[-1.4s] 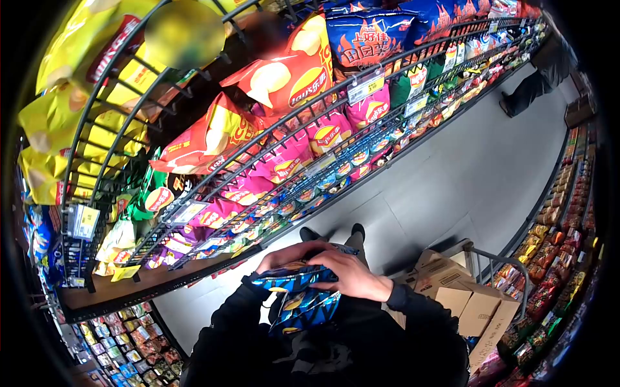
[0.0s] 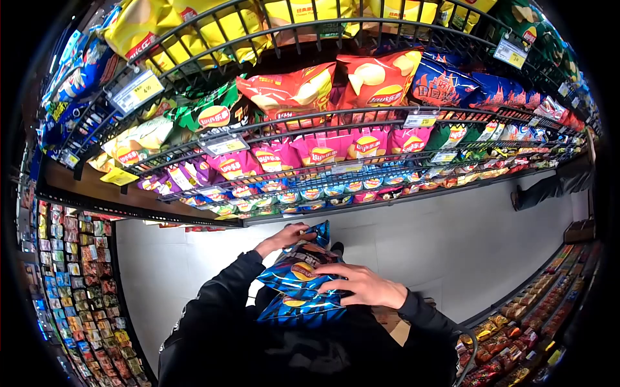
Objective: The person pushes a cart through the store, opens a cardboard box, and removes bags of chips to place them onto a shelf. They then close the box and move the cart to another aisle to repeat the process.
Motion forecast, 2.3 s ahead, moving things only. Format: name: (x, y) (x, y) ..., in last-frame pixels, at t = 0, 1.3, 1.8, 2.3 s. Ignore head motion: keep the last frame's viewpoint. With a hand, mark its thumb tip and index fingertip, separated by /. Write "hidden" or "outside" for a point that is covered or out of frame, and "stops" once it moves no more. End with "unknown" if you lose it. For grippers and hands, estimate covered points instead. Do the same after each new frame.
blue Lay's chip bag: (314, 238) (274, 235) (279, 257) (328, 237)
blue Lay's chip bags: (298, 288) (322, 232) (329, 241) (340, 204)
left hand: (309, 234)/(309, 231) (247, 215)/(254, 213) (277, 259)/(277, 231) (318, 245)/(314, 222)
right hand: (339, 302)/(322, 286) (340, 239)/(350, 225) (342, 247)/(353, 233) (354, 212)/(361, 199)

